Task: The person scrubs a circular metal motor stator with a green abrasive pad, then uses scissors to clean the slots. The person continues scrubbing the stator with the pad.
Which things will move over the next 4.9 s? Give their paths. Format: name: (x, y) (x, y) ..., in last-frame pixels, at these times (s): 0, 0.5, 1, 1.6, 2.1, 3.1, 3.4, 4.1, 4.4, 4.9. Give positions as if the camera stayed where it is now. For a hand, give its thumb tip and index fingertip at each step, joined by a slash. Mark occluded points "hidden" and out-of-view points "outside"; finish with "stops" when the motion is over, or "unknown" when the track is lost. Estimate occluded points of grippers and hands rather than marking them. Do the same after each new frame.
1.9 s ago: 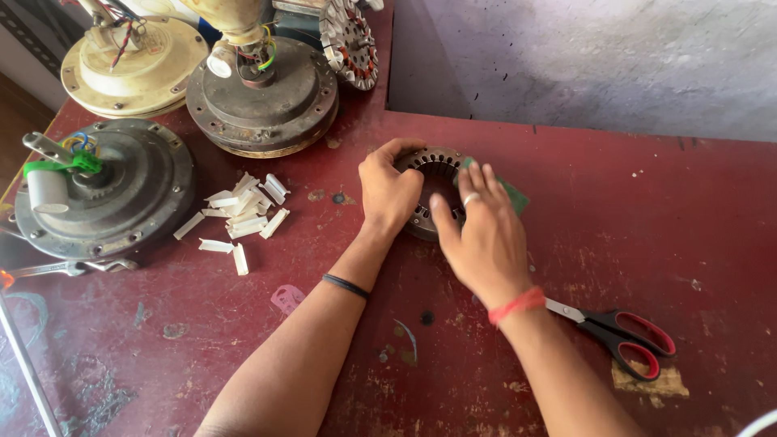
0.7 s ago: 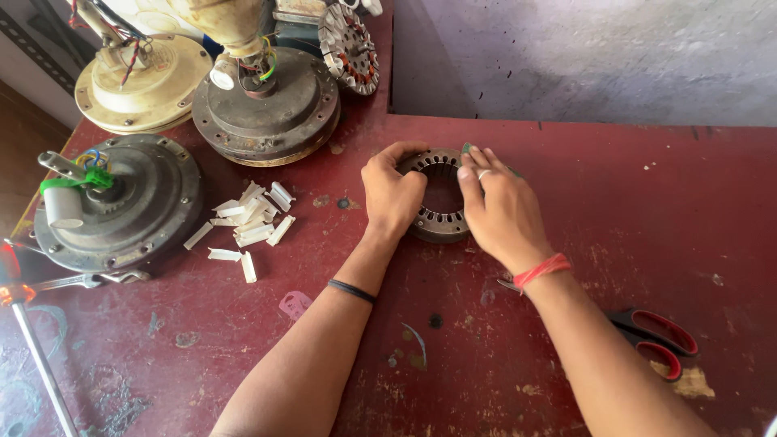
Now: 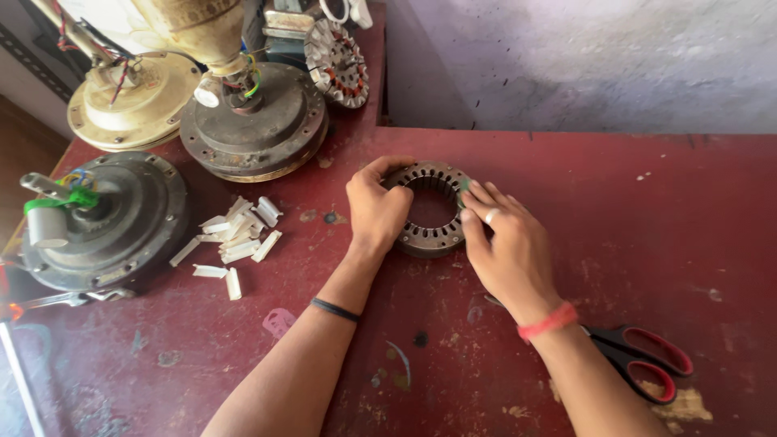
slotted metal stator ring: (431, 209) (431, 210) (436, 211) (435, 209) (430, 210) (431, 218) (431, 217) (435, 232) stops
green abrasive pad: (467, 187) (471, 192) (499, 204) (499, 204) (486, 200) (488, 204) (488, 202) (489, 220) (493, 216) (494, 212)
left hand: (399, 191)/(408, 162) (401, 191)/(411, 162) (403, 192)/(414, 162) (401, 191)/(411, 162) (401, 191)/(409, 161) (405, 201)/(417, 164) (404, 199)/(416, 162) (413, 209)/(427, 167) stops
right hand: (468, 215)/(465, 197) (463, 203)/(462, 197) (479, 220)/(475, 227) (479, 209)/(479, 215) (459, 189)/(460, 177) (461, 200)/(479, 188) (465, 200)/(481, 191) (465, 221)/(496, 216) (470, 217)/(496, 206) (468, 215)/(499, 206)

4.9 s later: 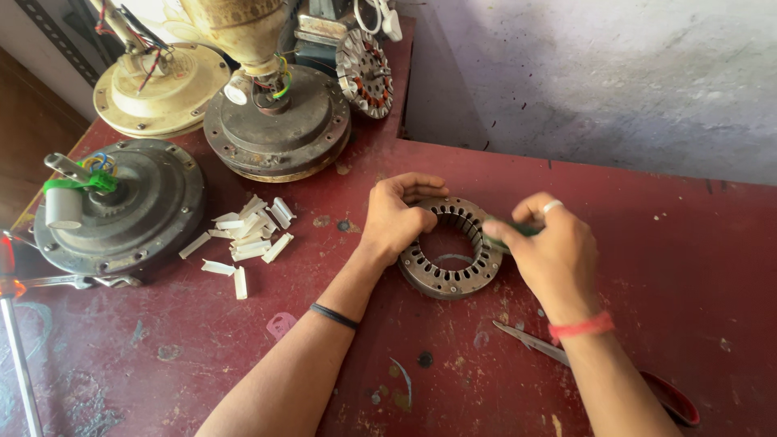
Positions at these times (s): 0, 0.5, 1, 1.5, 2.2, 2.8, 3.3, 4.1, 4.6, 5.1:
green abrasive pad: (510, 233) (513, 240) (517, 240) (505, 210) (500, 213) (501, 224) (511, 244) (521, 254) (507, 233) (500, 216)
right hand: (484, 233)/(515, 228) (486, 229)/(510, 226) (487, 231)/(509, 218) (480, 218)/(493, 216) (467, 207)/(479, 206) (476, 216)/(489, 219) (474, 217)/(488, 219) (484, 225)/(496, 228) (476, 221)/(489, 225) (474, 214)/(488, 217)

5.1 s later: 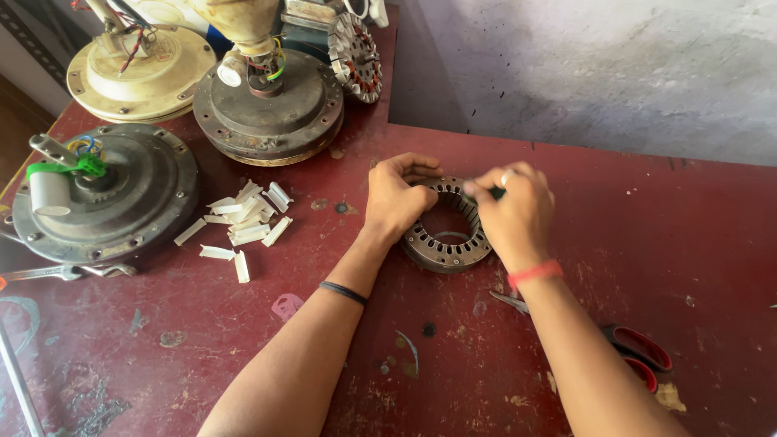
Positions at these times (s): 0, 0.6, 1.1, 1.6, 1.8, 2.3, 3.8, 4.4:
green abrasive pad: (494, 192) (513, 210) (525, 219) (530, 233) (517, 194) (513, 221) (504, 227) (502, 193)
right hand: (470, 191)/(483, 193) (475, 201)/(488, 202) (484, 206)/(495, 199) (487, 217)/(498, 215) (477, 199)/(487, 198) (479, 219)/(489, 221) (481, 227)/(483, 228) (489, 213)/(484, 201)

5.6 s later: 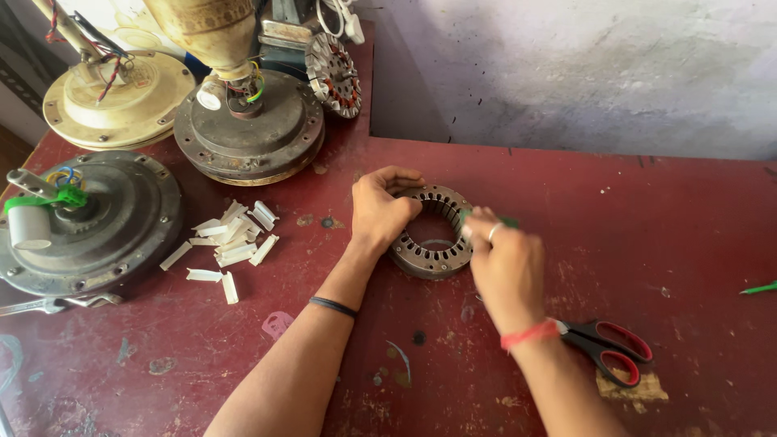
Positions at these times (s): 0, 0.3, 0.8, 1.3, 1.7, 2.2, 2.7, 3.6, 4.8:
green abrasive pad: (500, 222) (549, 213) stops
red and black scissors: (575, 333) (575, 333) (553, 274) (538, 188) (549, 145) (538, 151) (531, 150) (534, 144) (537, 145)
right hand: (475, 238)/(470, 227) (537, 268)/(543, 256) (540, 241)/(537, 235) (514, 178)/(508, 154) (504, 166)/(490, 174) (487, 183)/(487, 174) stops

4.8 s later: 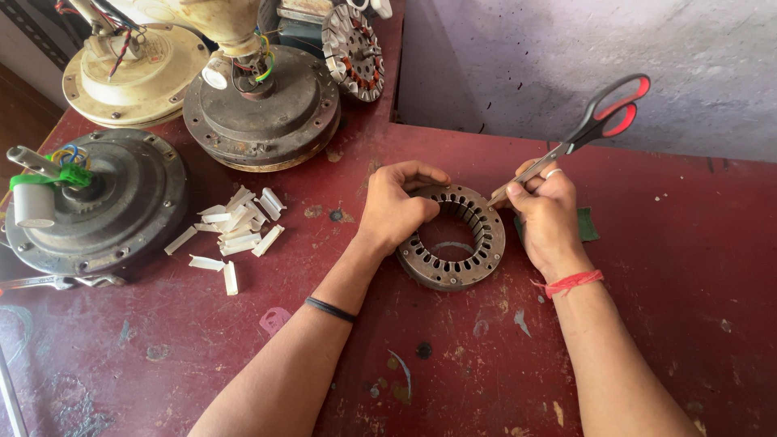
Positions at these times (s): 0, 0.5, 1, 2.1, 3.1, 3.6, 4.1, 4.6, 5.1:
red and black scissors: (572, 143) (558, 140) (608, 210) (555, 284) (614, 235) (614, 221) (598, 255) (583, 296) (540, 298)
right hand: (513, 186)/(518, 174) (509, 187)/(511, 175) (511, 204)/(522, 205) (496, 228)/(501, 223) (530, 223)/(538, 221) (532, 219)/(540, 218) (513, 219)/(519, 218) (501, 222)/(510, 227) (496, 223)/(503, 231)

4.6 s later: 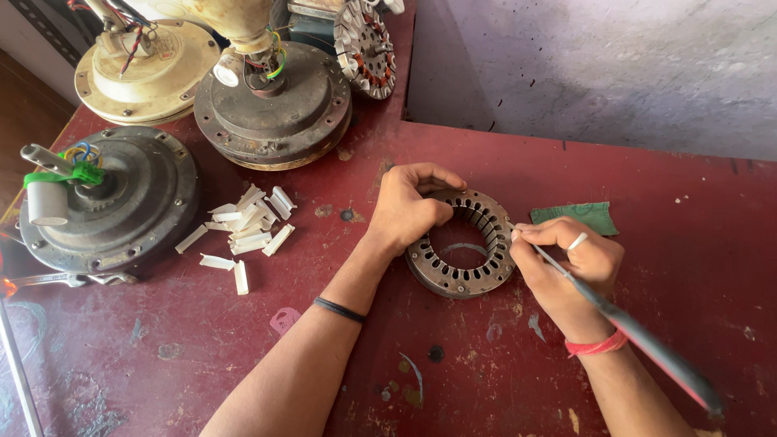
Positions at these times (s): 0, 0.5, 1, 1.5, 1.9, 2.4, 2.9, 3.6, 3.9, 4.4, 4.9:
slotted metal stator ring: (461, 243) (461, 243) (460, 242) (464, 240) (466, 242) (455, 256) stops
red and black scissors: (600, 303) (555, 304) (549, 298) (603, 282) (636, 255) (631, 234) (628, 223) (627, 221) (628, 225) (636, 227) (638, 226)
left hand: (445, 212)/(461, 186) (446, 212)/(460, 186) (445, 210)/(459, 185) (446, 212)/(460, 186) (447, 212)/(461, 187) (439, 222)/(467, 200) stops
right hand: (515, 225)/(524, 231) (510, 227)/(517, 234) (509, 227)/(518, 231) (525, 225)/(533, 232) (539, 224)/(551, 228) (542, 230)/(545, 222) (534, 238)/(536, 235) (535, 238)/(541, 236) (534, 239)/(541, 237) (540, 238)/(548, 236) (541, 241)/(549, 239)

